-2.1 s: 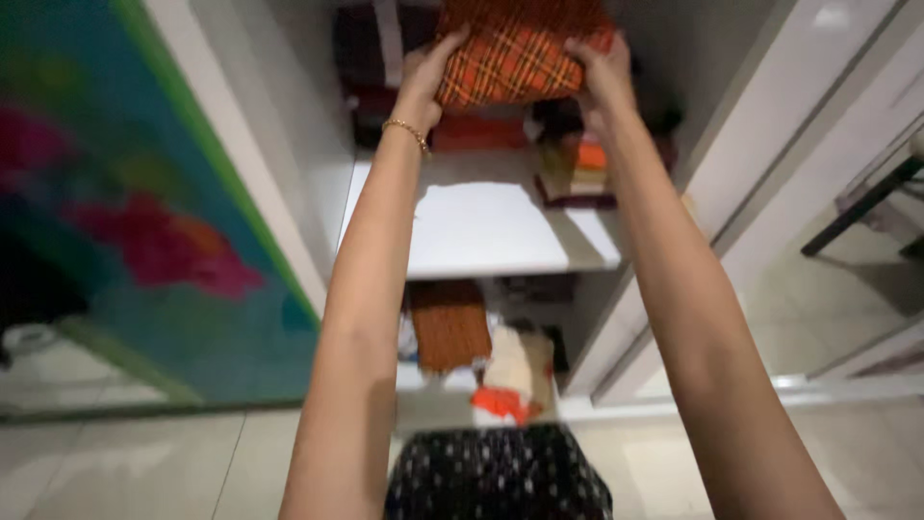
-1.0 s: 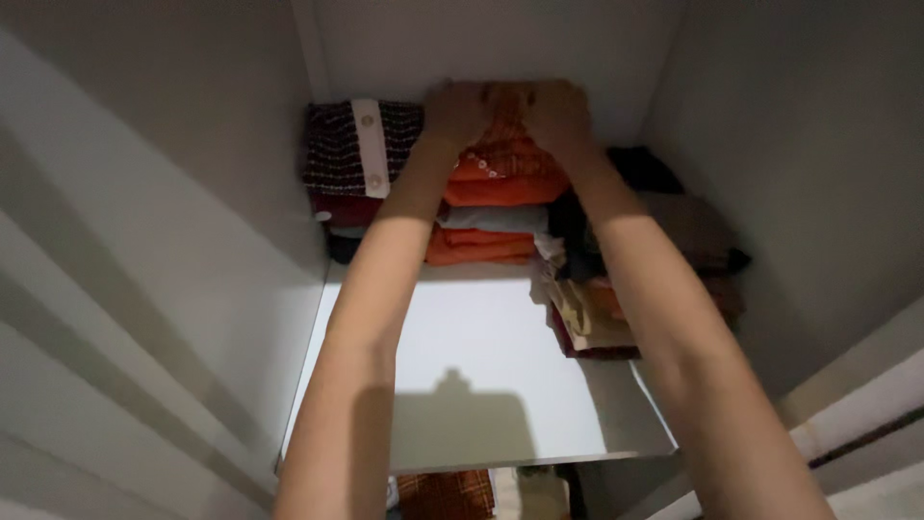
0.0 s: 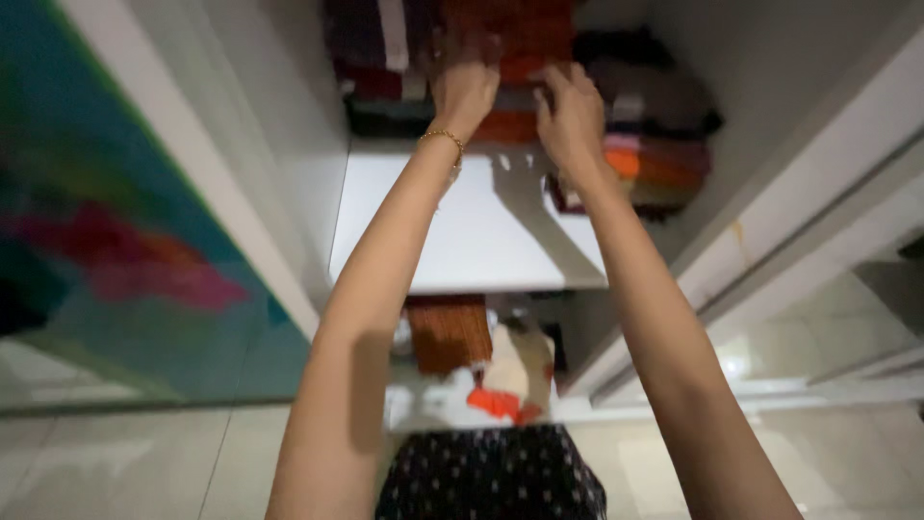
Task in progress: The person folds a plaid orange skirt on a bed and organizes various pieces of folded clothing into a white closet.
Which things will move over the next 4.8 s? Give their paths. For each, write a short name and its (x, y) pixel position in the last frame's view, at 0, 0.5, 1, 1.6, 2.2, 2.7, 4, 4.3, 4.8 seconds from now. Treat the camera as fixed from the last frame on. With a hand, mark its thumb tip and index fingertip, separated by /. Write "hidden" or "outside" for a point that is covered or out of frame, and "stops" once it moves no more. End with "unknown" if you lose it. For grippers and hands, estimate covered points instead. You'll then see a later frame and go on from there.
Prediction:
folded orange and black checked cloth: (450, 334) (450, 334) (450, 334) (450, 334) (455, 319) (467, 334) (501, 397) (517, 409) (604, 416)
left hand: (499, 47)/(486, 23) (502, 298)/(494, 270) (473, 394)/(466, 377) (448, 367)/(443, 361) (440, 326)/(433, 322) (454, 342)/(454, 330) (428, 368)/(497, 366) (464, 382)/(539, 384) (546, 430)/(547, 405)
right hand: (543, 96)/(540, 79) (554, 312)/(550, 295) (545, 405)/(540, 390) (511, 382)/(507, 365) (486, 327)/(496, 316) (508, 330)/(498, 333) (496, 490)/(500, 421) (547, 456)/(532, 417) (638, 430)/(636, 413)

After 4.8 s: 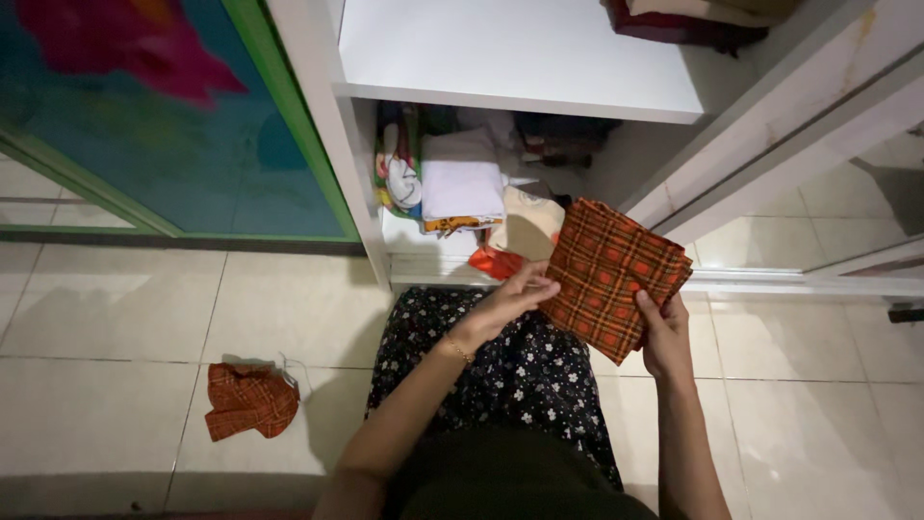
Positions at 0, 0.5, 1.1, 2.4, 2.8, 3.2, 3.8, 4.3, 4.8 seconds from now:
folded orange and black checked cloth: (614, 277) (586, 281) (583, 278) (564, 58) (561, 61) (577, 47) stops
folded plain white garment: (462, 178) (462, 178) (462, 178) (462, 178) (462, 178) (462, 178) (464, 154) (468, 144) (517, 208)
left hand: (558, 284)/(556, 264) (556, 298)/(555, 280) (558, 295)/(549, 258) (543, 51)/(536, 24) (541, 65)/(533, 26) (441, 191)/(445, 188) (449, 189)/(442, 187) (454, 204)/(462, 180) (490, 227)/(485, 220)
right hand: (642, 293)/(642, 278) (623, 285)/(617, 266) (599, 297)/(614, 264) (579, 36)/outside (557, 58)/(564, 14) (524, 205)/(519, 192) (495, 182)/(500, 180) (498, 185)/(510, 172) (545, 267)/(556, 226)

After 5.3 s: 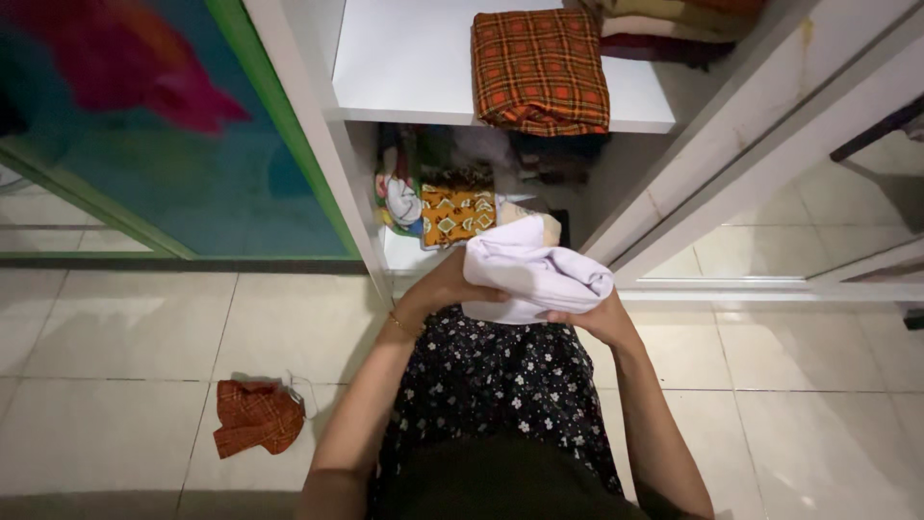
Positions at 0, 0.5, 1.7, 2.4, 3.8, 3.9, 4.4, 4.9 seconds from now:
folded plain white garment: (534, 272) (566, 265) (576, 287) (571, 278) (581, 287) (567, 284) (552, 115) outside
left hand: (505, 303)/(511, 250) (538, 279)/(522, 244) (552, 242)/(547, 227) (554, 266)/(547, 249) (550, 244)/(564, 253) (533, 244)/(543, 248) (417, 131)/(421, 92) (392, 15)/(355, 19)
right hand: (549, 318)/(554, 264) (597, 280)/(616, 252) (614, 300)/(611, 266) (608, 267)/(636, 236) (653, 283)/(617, 276) (627, 275)/(595, 272) (614, 74)/(581, 75) outside

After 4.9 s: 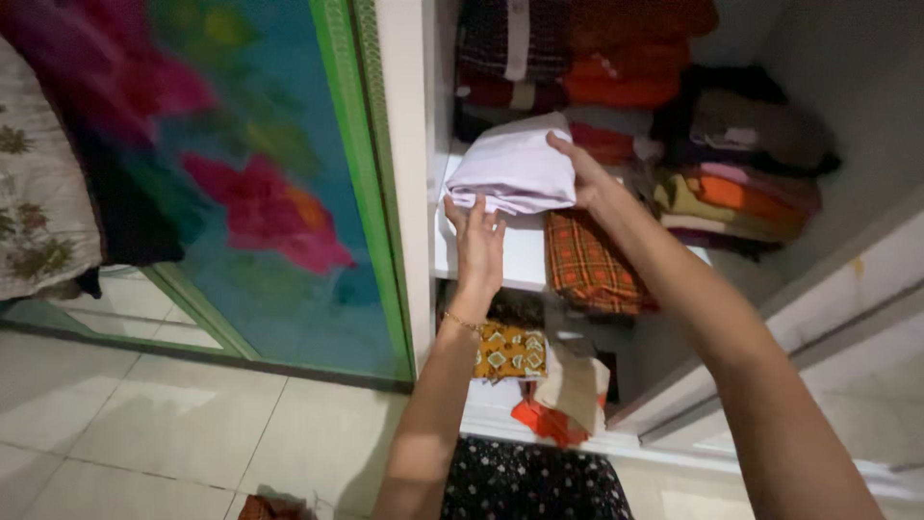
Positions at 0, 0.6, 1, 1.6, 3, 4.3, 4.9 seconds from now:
folded plain white garment: (514, 166) (494, 171) (490, 177) (492, 188) stops
folded yellow and brown batik garment: (510, 345) (510, 345) (510, 345) (510, 345) (510, 345) (517, 347) (563, 385)
left hand: (480, 201)/(447, 197) (528, 218)/(509, 182) (528, 228)/(500, 196) (527, 223)/(502, 193) (498, 365)/(495, 373) (500, 331)/(503, 328) (534, 391)/(529, 372)
right hand: (550, 138)/(530, 152) (513, 158)/(531, 136) (489, 174)/(500, 140) (486, 168)/(497, 141) (558, 368)/(557, 364) (530, 332)/(527, 335) (606, 378)/(579, 370)

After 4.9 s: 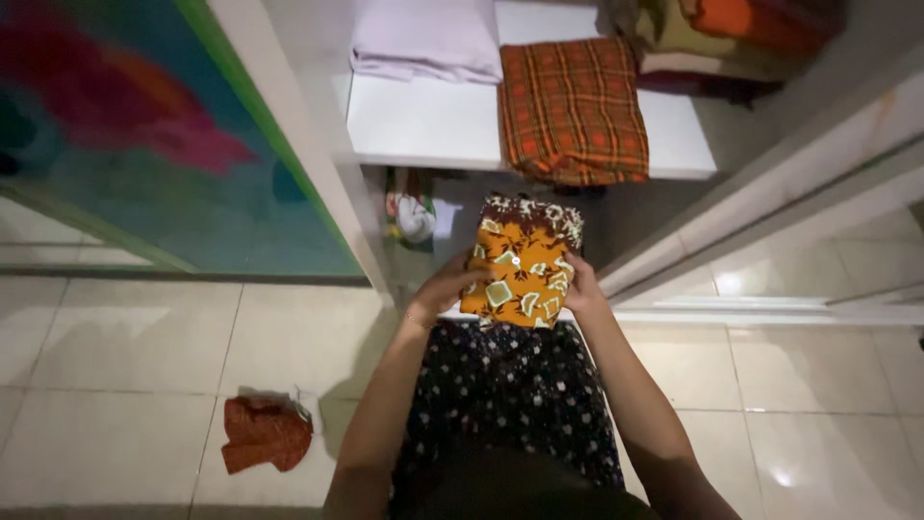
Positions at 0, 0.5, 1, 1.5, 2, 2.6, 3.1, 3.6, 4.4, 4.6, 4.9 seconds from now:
folded yellow and brown batik garment: (521, 264) (557, 339) (567, 349) (584, 347) (567, 344) (540, 166) (441, 4) outside outside outside (422, 19)
left hand: (491, 273)/(487, 252) (529, 331)/(526, 288) (530, 301)/(519, 266) (554, 273)/(536, 249) (547, 321)/(528, 262) (494, 110)/(439, 33) outside outside (438, 11)/outside (438, 16)/outside (440, 16)/outside
right hand: (566, 252)/(539, 245) (611, 299)/(569, 290) (625, 307)/(579, 293) (650, 319)/(593, 290) (622, 307)/(576, 292) (580, 142)/(577, 99) outside outside outside outside (464, 12)/outside

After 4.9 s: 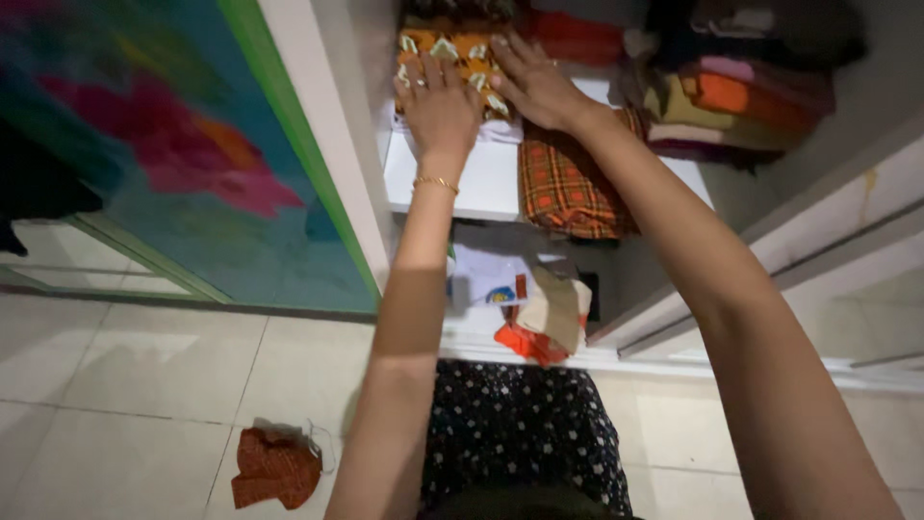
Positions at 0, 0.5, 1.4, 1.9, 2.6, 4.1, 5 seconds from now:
cream garment with orange trim: (547, 313) (547, 313) (552, 309) (577, 329) (562, 343) (542, 298) (533, 309)
left hand: (472, 85)/(442, 58) (504, 283)/(509, 269) (555, 307)/(542, 294) (583, 345)/(582, 298) (555, 369)/(563, 330) (530, 291)/(527, 277) (499, 189)/(481, 154)
right hand: (492, 83)/(495, 38) (616, 276)/(611, 270) (577, 351)/(585, 328) (620, 319)/(591, 311) (583, 324)/(562, 320) (546, 317)/(536, 286) (524, 25)/(505, 54)

